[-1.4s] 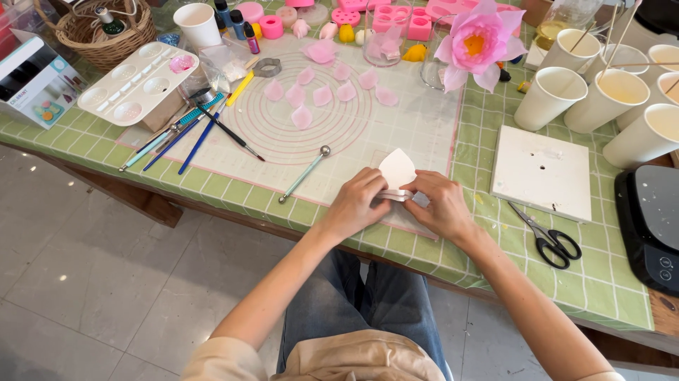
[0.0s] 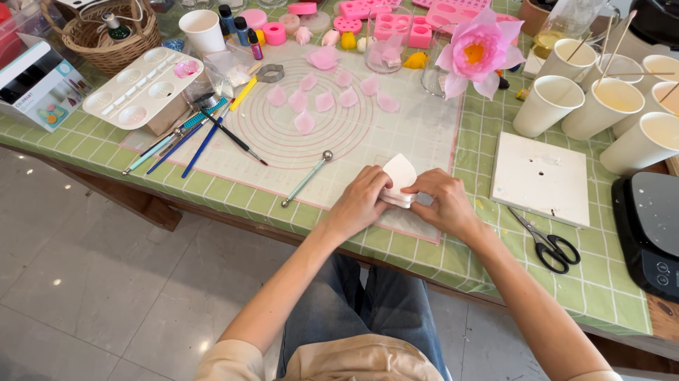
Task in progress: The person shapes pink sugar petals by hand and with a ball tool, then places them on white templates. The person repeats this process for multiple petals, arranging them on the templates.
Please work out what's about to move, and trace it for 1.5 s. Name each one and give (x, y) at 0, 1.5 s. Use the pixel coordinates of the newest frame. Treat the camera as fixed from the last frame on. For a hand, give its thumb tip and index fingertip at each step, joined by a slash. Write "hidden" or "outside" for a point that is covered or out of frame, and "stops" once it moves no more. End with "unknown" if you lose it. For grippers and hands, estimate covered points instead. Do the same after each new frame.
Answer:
left hand: (388, 204)/(387, 187) (385, 190)/(386, 188)

